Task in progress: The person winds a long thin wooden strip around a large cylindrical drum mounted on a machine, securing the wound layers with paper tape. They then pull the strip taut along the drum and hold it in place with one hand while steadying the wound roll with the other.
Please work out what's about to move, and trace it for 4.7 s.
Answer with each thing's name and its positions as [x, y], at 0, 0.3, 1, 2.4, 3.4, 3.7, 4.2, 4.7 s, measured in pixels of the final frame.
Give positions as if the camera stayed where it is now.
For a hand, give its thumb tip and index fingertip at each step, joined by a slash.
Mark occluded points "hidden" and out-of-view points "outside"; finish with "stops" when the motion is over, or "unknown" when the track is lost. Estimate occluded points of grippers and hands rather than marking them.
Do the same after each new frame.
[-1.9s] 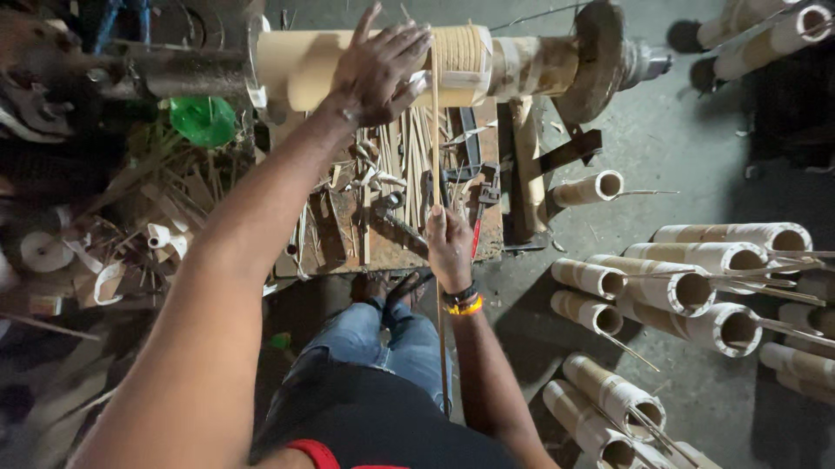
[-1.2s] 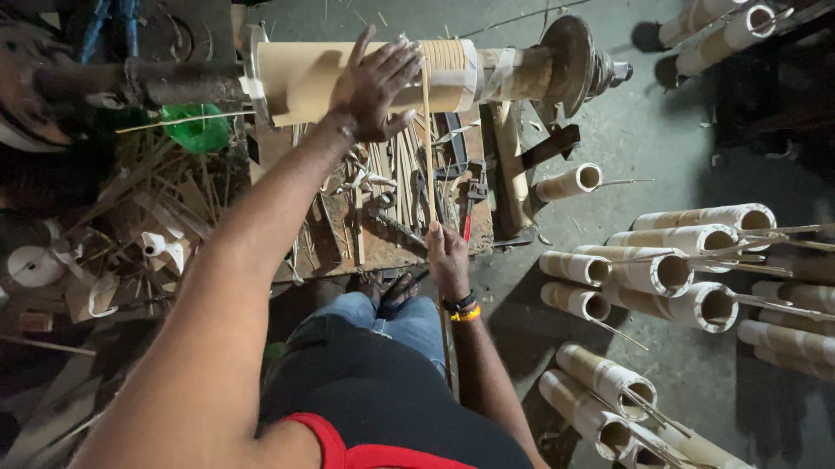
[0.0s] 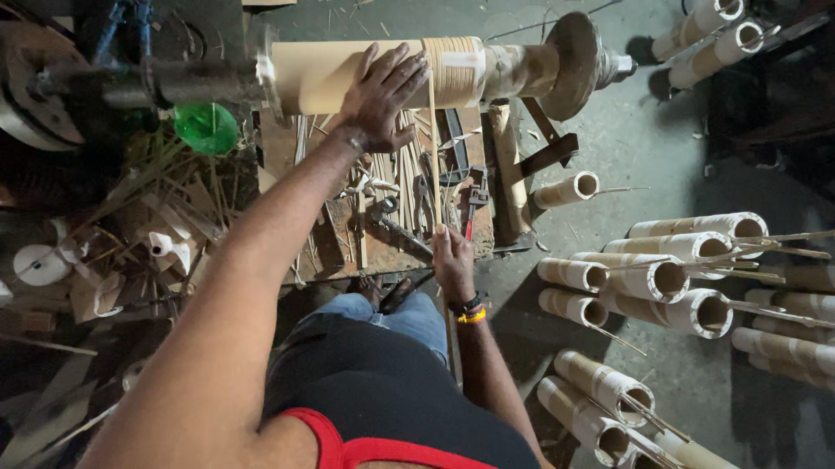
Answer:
long thin wooden strip: [437, 208] [436, 211] [436, 215] [434, 222] [431, 222] [432, 229] stops
right hand: [441, 224]/[434, 249] [440, 231]/[433, 256] [441, 243]/[434, 266] [440, 252]/[433, 274] [434, 256]/[430, 270] [436, 256]/[429, 280] [436, 269]/[432, 292] [439, 267]/[433, 289]

